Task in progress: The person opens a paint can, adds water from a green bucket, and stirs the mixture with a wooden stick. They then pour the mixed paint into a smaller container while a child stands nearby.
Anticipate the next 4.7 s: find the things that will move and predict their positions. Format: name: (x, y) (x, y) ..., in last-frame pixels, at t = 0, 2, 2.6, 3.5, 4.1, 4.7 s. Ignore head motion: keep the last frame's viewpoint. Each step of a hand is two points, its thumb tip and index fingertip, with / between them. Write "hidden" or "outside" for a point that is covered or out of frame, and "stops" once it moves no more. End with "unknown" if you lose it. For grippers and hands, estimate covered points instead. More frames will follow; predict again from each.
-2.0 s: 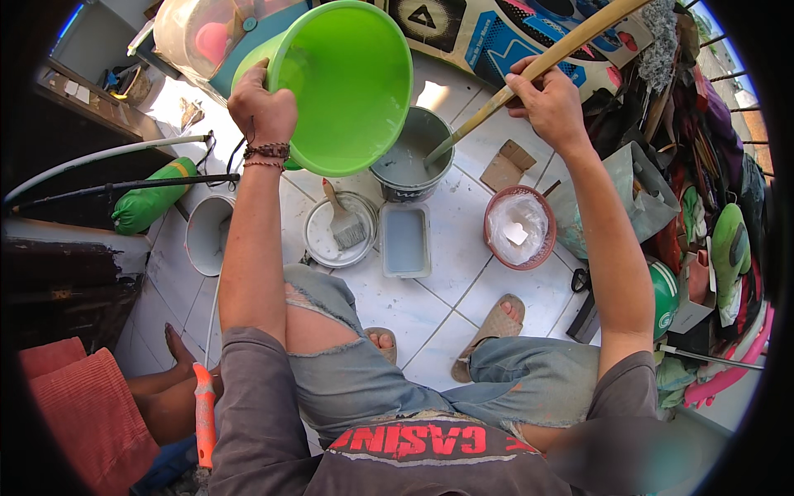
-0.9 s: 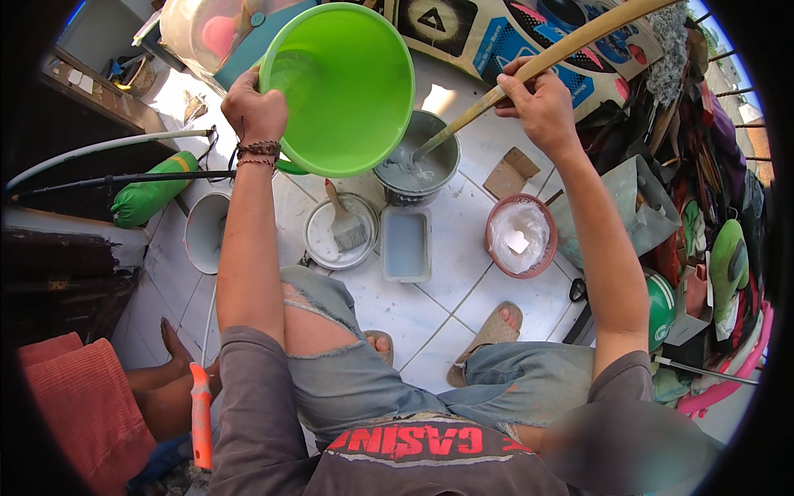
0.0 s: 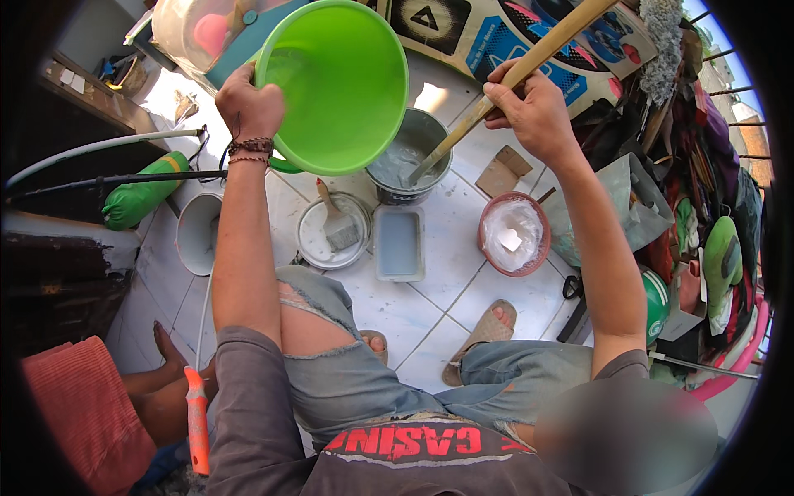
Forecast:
green plastic bucket: (331, 88) (340, 87) (333, 85) (312, 100) (286, 110) (268, 118)
long wooden stirring stick: (511, 81) hidden (515, 61) (516, 49) (463, 46) (497, 45)
left hand: (263, 84)/(261, 63) (287, 77)/(283, 51) (260, 76)/(260, 58) (243, 97)/(245, 94) (220, 125)/(222, 125) (211, 124)/(198, 135)

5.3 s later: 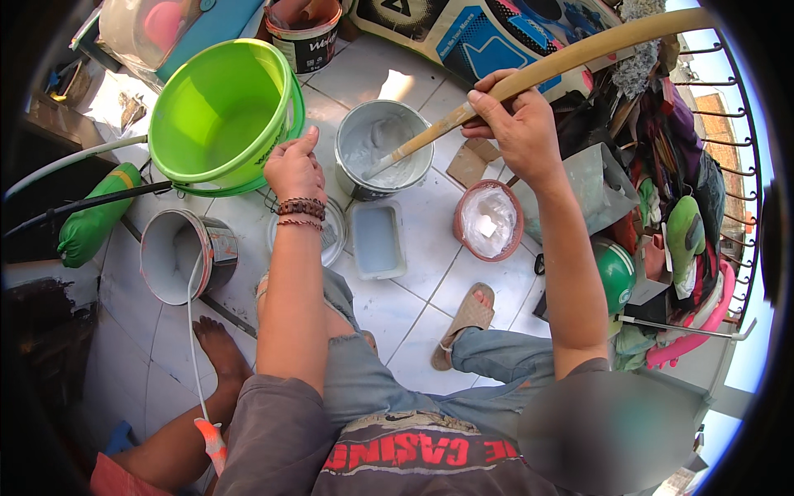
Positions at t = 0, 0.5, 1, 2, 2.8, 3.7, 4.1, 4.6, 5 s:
long wooden stirring stick: (519, 82) (468, 80) (463, 66) (489, 57) (441, 47) (457, 33) (498, 55) (475, 68) (450, 66)
left hand: (312, 124)/(303, 139) (307, 118)/(305, 136) (303, 118)/(304, 132) (287, 125)/(290, 135) (281, 126)/(285, 135) (318, 123)/(320, 128) (317, 123)/(321, 128) (246, 134)/(250, 148) (226, 140)/(231, 155)
right hand: (476, 88)/(479, 85) (452, 80)/(454, 81) (444, 82)/(445, 77) (464, 64)/(465, 62) (423, 61)/(425, 54) (420, 57)/(423, 53) (464, 78)/(465, 74) (424, 121)/(419, 118) (425, 97)/(421, 97)

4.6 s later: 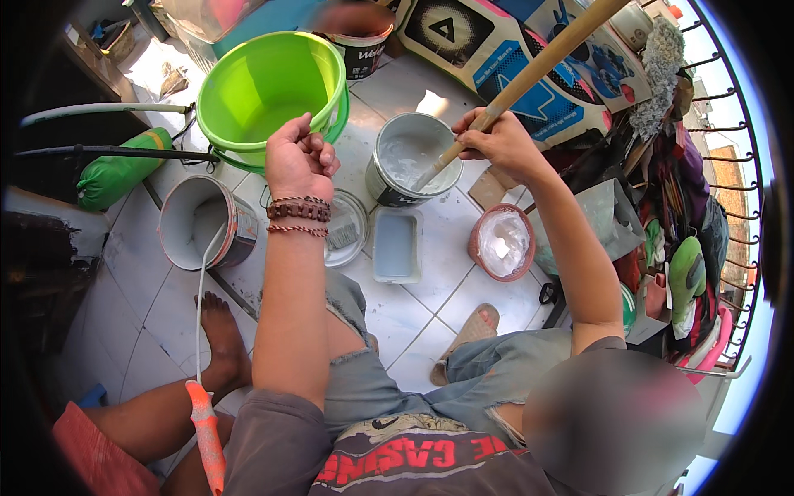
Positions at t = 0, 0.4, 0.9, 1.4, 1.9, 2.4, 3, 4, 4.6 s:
long wooden stirring stick: (511, 93) (489, 90) (492, 101) (484, 100) (473, 96) (512, 101) (541, 91) (534, 99) (565, 134)
left hand: (303, 113)/(304, 126) (284, 115)/(285, 129) (302, 113)/(303, 124) (375, 158)/(373, 144) (382, 199)/(381, 185) (394, 147)/(406, 171) (454, 183)/(453, 203) (472, 279)/(451, 271) (469, 287)/(450, 277)
right hand: (462, 134)/(456, 132) (464, 113)/(460, 113) (461, 123)/(458, 123) (455, 125)/(452, 125) (448, 121)/(444, 120) (471, 127)/(466, 126) (476, 112)/(474, 110) (468, 119)/(469, 116) (549, 129)/(551, 126)

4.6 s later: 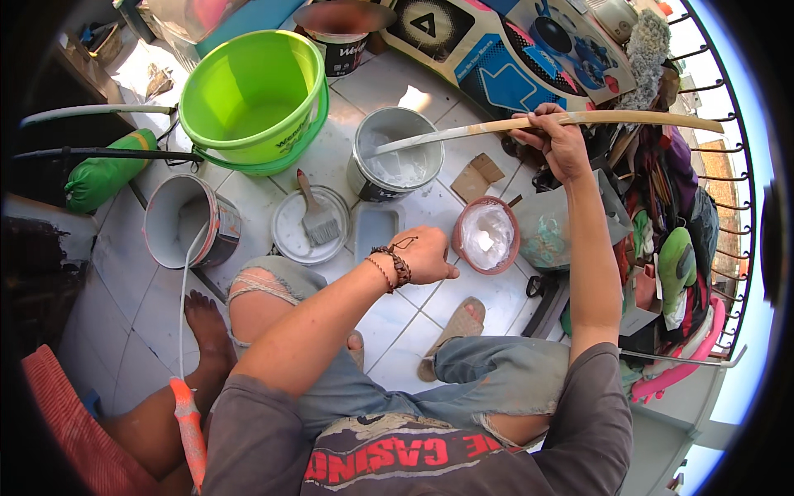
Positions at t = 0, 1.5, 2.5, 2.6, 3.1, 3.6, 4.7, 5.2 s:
green plastic bucket: (253, 100) (253, 100) (261, 94) (277, 90) (299, 69) (318, 73) (340, 72) (342, 72)
long wooden stirring stick: (546, 120) (491, 73) (537, 111) (538, 111) (543, 107) (543, 99) (522, 104) (516, 104)
left hand: (452, 275)/(433, 266) (432, 209)/(411, 219) (207, 108)/(204, 100) (214, 98)/(212, 91) (232, 58)/(235, 51) (256, 45)/(258, 36) (294, 40)/(297, 27) (298, 43)/(303, 28)
right hand: (530, 115)/(532, 113) (444, 99)/(439, 99) (487, 127)/(486, 127) (486, 126)/(486, 125) (483, 127)/(481, 124) (479, 126)/(478, 122) (478, 122)/(474, 119) (475, 121)/(472, 118)

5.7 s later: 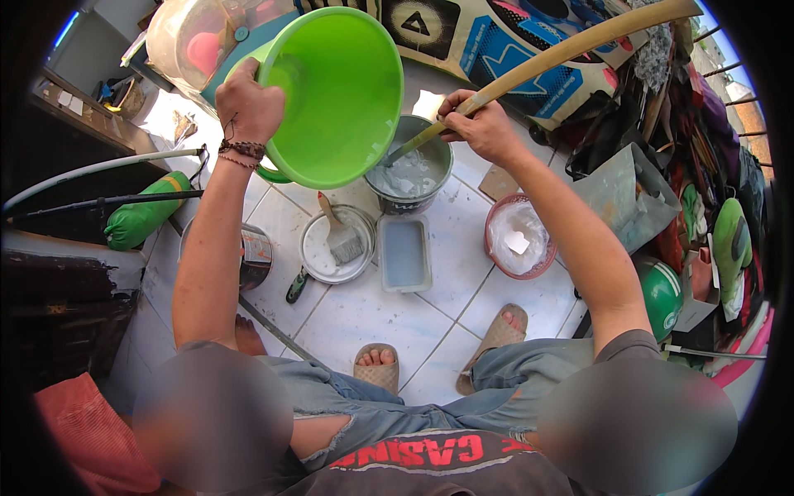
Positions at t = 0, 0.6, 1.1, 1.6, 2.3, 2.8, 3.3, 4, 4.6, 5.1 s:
green plastic bucket: (326, 98) (324, 99) (324, 99) (324, 99) (323, 99) (314, 103) (304, 118) (275, 130) (264, 130) (264, 130)
long wooden stirring stick: (521, 74) (526, 70) (526, 65) (519, 64) (526, 51) (485, 69) (450, 76) (456, 54) (462, 47) (471, 54)
left hand: (262, 84)/(262, 70) (258, 88)/(257, 79) (270, 86)/(269, 72) (276, 88)/(273, 70) (268, 84)/(267, 72) (238, 99)/(242, 89) (240, 123)/(239, 110) (218, 160)/(216, 157) (277, 105)/(278, 123) (452, 282)/(446, 277)
right hand: (447, 115)/(442, 114) (454, 108)/(449, 108) (470, 106)/(466, 107) (459, 107)/(454, 108) (452, 99)/(447, 98) (432, 116)/(426, 117) (427, 110)/(424, 112) (411, 97)/(409, 97) (426, 103)/(421, 102) (427, 107)/(422, 106)

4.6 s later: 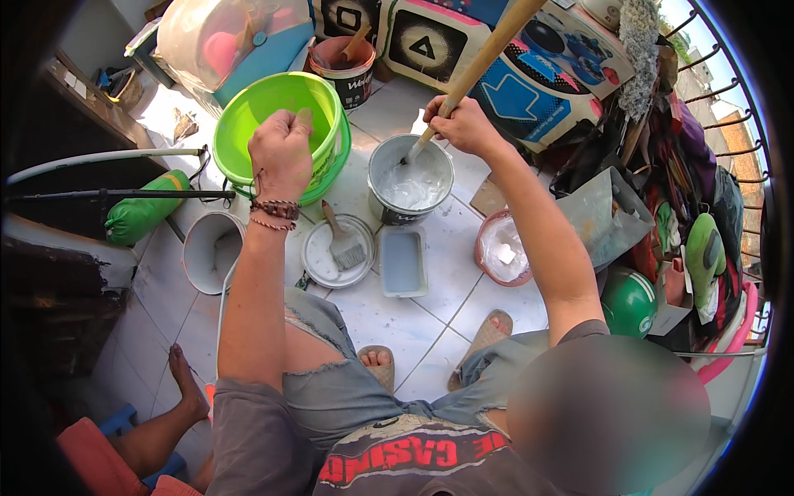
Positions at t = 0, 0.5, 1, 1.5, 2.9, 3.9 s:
long wooden stirring stick: (469, 78) (477, 85) (507, 76) (535, 63) (482, 98) (476, 111)
left hand: (305, 116)/(302, 133) (450, 286)/(444, 281) (460, 297)/(450, 290) (451, 289)/(444, 284) (452, 303)/(435, 297) (455, 300)/(440, 294)
right hand: (433, 126)/(428, 124) (434, 130)/(429, 128) (453, 128)/(450, 129) (466, 132)/(464, 130) (450, 133)/(448, 134) (449, 133)/(446, 134)

